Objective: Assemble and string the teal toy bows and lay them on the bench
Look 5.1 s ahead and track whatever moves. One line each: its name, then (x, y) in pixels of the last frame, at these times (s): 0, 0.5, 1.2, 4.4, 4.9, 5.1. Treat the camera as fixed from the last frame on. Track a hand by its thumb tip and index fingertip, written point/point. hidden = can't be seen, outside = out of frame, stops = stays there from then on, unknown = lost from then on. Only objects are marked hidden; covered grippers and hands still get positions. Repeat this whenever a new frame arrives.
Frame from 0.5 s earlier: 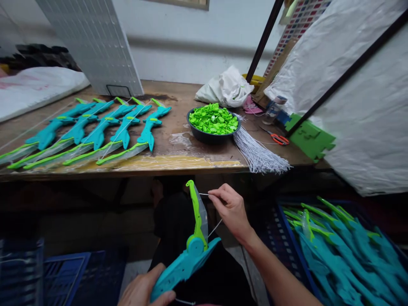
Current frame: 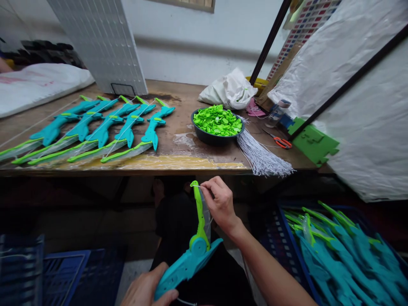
teal and green toy bow: (178, 272) (175, 273) (194, 269) (164, 277) (204, 263) (220, 248)
white bowstring: (201, 187) (192, 184) (246, 189) hidden (253, 194) (237, 204)
right hand: (204, 186)/(200, 190) (196, 185)/(194, 187) (248, 185)/(247, 186) unknown

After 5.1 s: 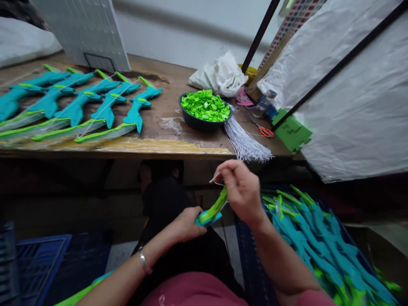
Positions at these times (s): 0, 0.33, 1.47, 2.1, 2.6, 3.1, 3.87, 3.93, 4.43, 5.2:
teal and green toy bow: (201, 221) (198, 223) (201, 228) (202, 224) (192, 218) (197, 218) (157, 246) (159, 250) (151, 265) (177, 264)
white bowstring: (217, 180) (216, 193) (224, 176) (202, 182) (216, 192) (220, 171) (166, 208) (161, 211) (132, 231) (136, 197)
left hand: (203, 231)/(205, 223) (196, 234)/(200, 227) (198, 236)/(200, 212) (201, 234)/(200, 225) (190, 230)/(194, 220) (195, 225)/(195, 219) (207, 231)/(210, 218) (215, 243)/(218, 227) (189, 276)/(194, 270) (82, 184)/(95, 193)
right hand: (225, 166)/(219, 170) (227, 169)/(223, 167) (231, 172)/(226, 171) (209, 183)/(202, 182) (224, 178)/(219, 174) (224, 164)/(220, 167) unknown

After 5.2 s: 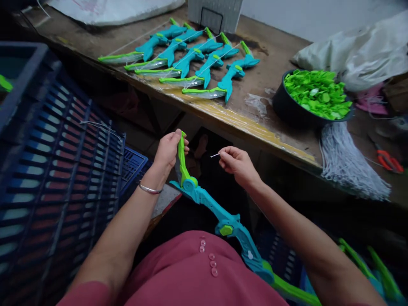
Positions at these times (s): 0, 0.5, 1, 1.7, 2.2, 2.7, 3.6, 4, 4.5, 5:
teal and green toy bow: (226, 226) hidden hidden (238, 260) (246, 263) (206, 233) (212, 219) (217, 218) (220, 220) (220, 222)
white bowstring: (215, 156) (230, 154) (209, 153) (167, 187) (173, 189) (173, 177) (191, 171) (208, 190) (209, 191) (212, 194)
right hand: (218, 152)/(219, 157) (235, 150)/(236, 155) (214, 144)/(215, 152) (184, 177)/(177, 192) (187, 183)/(182, 198) (184, 183)/(174, 173) (199, 169)/(197, 177) (192, 167)/(198, 174) (204, 170)/(200, 177) (202, 166)/(204, 173)

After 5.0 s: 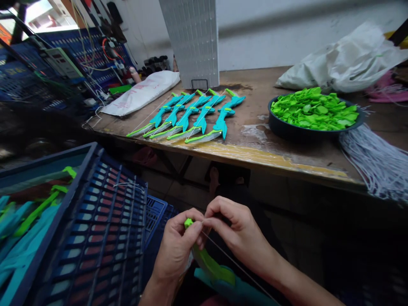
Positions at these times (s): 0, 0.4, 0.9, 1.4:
white bowstring: (220, 249) (212, 248) (208, 253) (205, 248)
left hand: (204, 221)/(204, 226) (203, 221)/(201, 230) (207, 219)/(201, 228) (205, 222)/(201, 237)
right hand: (205, 217)/(208, 225) (209, 226)/(200, 226) (213, 225)/(205, 232) (213, 231)/(208, 233)

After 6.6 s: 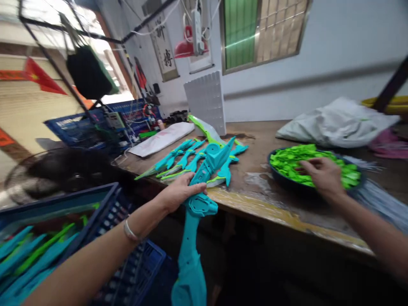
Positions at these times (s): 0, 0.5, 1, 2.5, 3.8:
teal and green toy bow: hidden (230, 238) (221, 241) (229, 269) (194, 235)
small green plastic cap: hidden (237, 237) (224, 241) (236, 274) hidden
right hand: (297, 155)/(304, 165) (242, 240)/(240, 243) (231, 248)/(227, 251) (233, 289)/(238, 272) (224, 243)/(221, 241)

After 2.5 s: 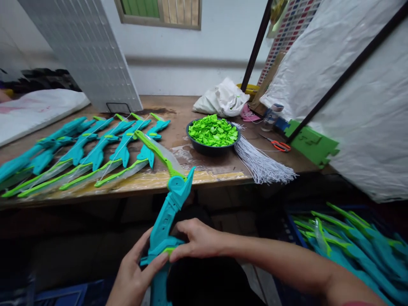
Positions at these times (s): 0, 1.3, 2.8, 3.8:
teal and green toy bow: (162, 251) (87, 261) outside (165, 257)
small green plastic cap: hidden (125, 255) outside hidden
left hand: (168, 253)/(161, 228) (92, 241)/(120, 224) (152, 288)/(165, 303) (174, 267)/(173, 264)
right hand: (167, 267)/(172, 246) (132, 246)/(127, 247) outside (247, 167)/(250, 166)

